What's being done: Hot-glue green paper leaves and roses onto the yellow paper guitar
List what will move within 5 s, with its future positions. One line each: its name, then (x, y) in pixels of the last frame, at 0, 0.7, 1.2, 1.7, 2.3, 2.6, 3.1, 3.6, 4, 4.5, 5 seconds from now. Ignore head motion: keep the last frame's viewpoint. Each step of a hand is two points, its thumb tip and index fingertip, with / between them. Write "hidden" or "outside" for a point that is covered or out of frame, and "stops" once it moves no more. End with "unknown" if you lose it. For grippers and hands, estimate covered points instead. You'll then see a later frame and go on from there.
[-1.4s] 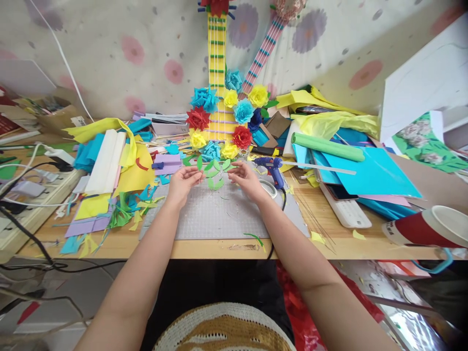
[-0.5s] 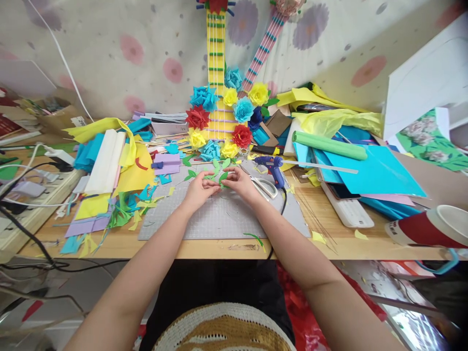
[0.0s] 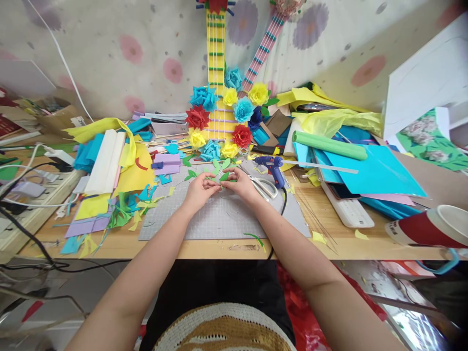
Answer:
blue hot glue gun: (273, 165) (273, 165) (273, 165) (273, 165) (273, 165) (273, 165) (273, 163) (271, 155) (238, 173) stops
green paper leaf sprig: (219, 178) (220, 180) (220, 180) (219, 176) (217, 173) (210, 172) stops
left hand: (222, 188)/(215, 178) (219, 187)/(219, 188) (220, 187)/(219, 187) (218, 186)/(217, 185) (213, 181)/(213, 181) (206, 177)/(205, 177) stops
right hand: (220, 183)/(223, 173) (222, 181)/(226, 170) (220, 181)/(226, 169) (223, 179)/(228, 169) (235, 172)/(240, 166) (269, 180)/(279, 186) (263, 172)/(271, 172) (261, 164)/(261, 165) (231, 181)/(233, 178) stops

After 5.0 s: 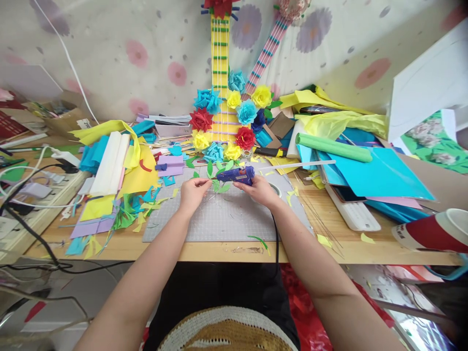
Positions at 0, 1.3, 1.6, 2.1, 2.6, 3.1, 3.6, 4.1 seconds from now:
blue hot glue gun: (241, 175) (244, 174) (252, 168) (290, 153) (277, 165) stops
right hand: (234, 183)/(235, 180) (235, 182)/(235, 178) (243, 175)/(243, 181) (280, 156)/(278, 164) (271, 171)/(284, 170) (221, 180)/(228, 170) (219, 178)/(228, 171) (217, 177)/(227, 171)

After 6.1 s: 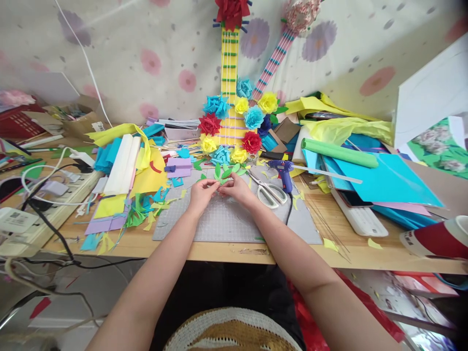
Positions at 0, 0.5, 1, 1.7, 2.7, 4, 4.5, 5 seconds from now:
blue hot glue gun: (284, 169) (284, 169) (284, 169) (284, 169) (282, 169) (247, 180) stops
right hand: (217, 190)/(226, 180) (219, 190)/(229, 181) (219, 190)/(227, 179) (219, 191)/(226, 177) (282, 182)/(293, 181) (239, 187)/(240, 182) stops

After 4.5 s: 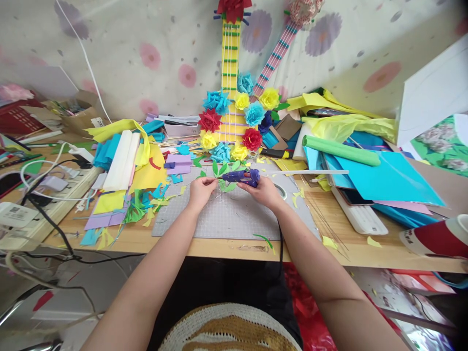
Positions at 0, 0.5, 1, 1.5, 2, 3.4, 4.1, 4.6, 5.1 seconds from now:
blue hot glue gun: (246, 176) (246, 177) (246, 177) (246, 177) (246, 177) (246, 177) (293, 166) (291, 168) (292, 170)
right hand: (238, 184)/(239, 179) (238, 184)/(239, 179) (238, 184)/(241, 179) (238, 184)/(241, 179) (238, 184)/(242, 181) (238, 184)/(242, 181) (284, 169)/(291, 174) (280, 178)/(302, 175) (254, 181)/(261, 180)

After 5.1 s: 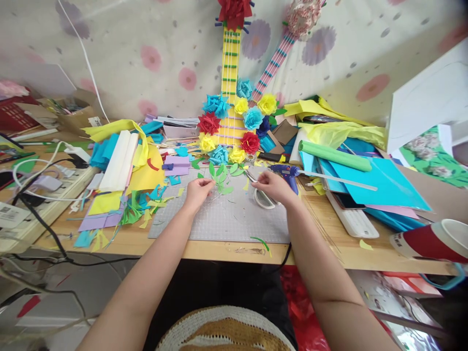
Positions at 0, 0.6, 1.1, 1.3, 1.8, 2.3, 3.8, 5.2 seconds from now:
left hand: (216, 181)/(214, 183) (220, 186)/(218, 185) (213, 177)/(210, 181) (197, 173)/(197, 179) (194, 170)/(193, 176) (217, 187)/(213, 180) (228, 191)/(235, 175) (227, 198)/(240, 182)
right hand: (251, 184)/(259, 183) (220, 177)/(228, 169) (229, 177)/(235, 171) (236, 179)/(242, 172) (241, 181)/(248, 174) (243, 180)/(249, 174) (250, 185)/(242, 177) (250, 186)/(239, 181)

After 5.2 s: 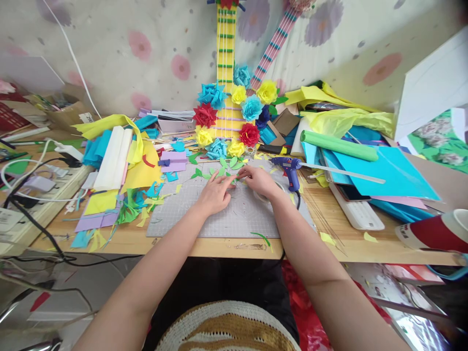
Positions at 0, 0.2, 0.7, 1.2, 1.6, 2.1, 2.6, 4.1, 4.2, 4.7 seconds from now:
left hand: (226, 193)/(239, 176) (225, 193)/(239, 177) (222, 192)/(235, 177) (223, 197)/(238, 178) (224, 196)/(236, 179) (224, 196)/(236, 179) (224, 196)/(236, 180) (209, 186)/(216, 170) (197, 181)/(200, 165) (188, 165)/(186, 169)
right hand: (250, 180)/(238, 176) (249, 180)/(238, 175) (243, 184)/(243, 184) (242, 187)/(243, 187) (242, 185)/(242, 186) (242, 185)/(242, 185) (242, 185)/(242, 185) (244, 187)/(243, 188) (245, 186)/(243, 187) (252, 181)/(249, 181)

